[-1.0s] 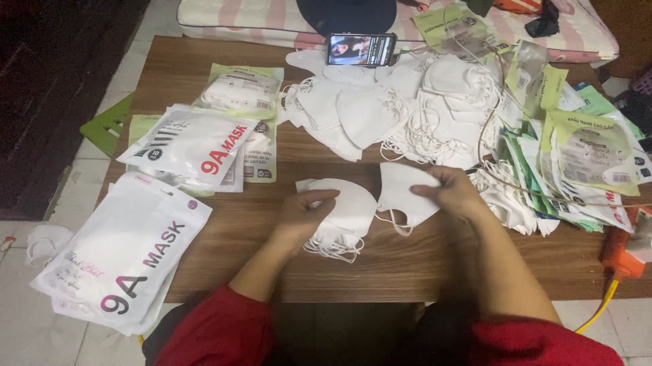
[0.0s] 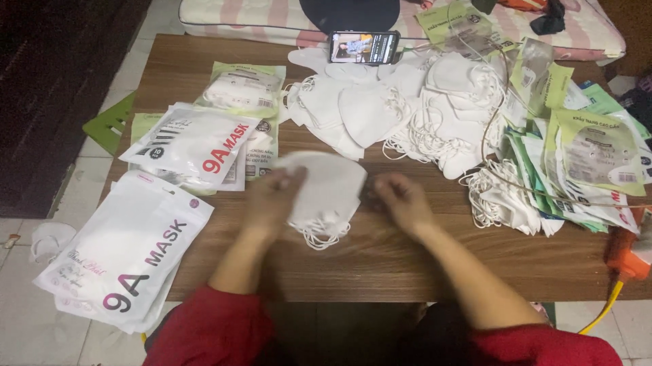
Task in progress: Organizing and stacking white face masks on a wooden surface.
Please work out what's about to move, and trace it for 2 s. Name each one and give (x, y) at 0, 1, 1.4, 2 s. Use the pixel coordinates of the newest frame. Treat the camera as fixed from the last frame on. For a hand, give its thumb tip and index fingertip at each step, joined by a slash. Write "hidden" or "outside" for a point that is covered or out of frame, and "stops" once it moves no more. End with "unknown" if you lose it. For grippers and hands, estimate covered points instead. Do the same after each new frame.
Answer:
stack of white face masks: (324, 193) (337, 209) (341, 215) (339, 215)
left hand: (308, 169)/(301, 177) (318, 187)/(318, 189) (324, 192)/(323, 195) (326, 193)/(316, 197)
right hand: (380, 183)/(378, 180) (413, 198)/(417, 180) (410, 206)/(417, 178) (420, 195)/(421, 188)

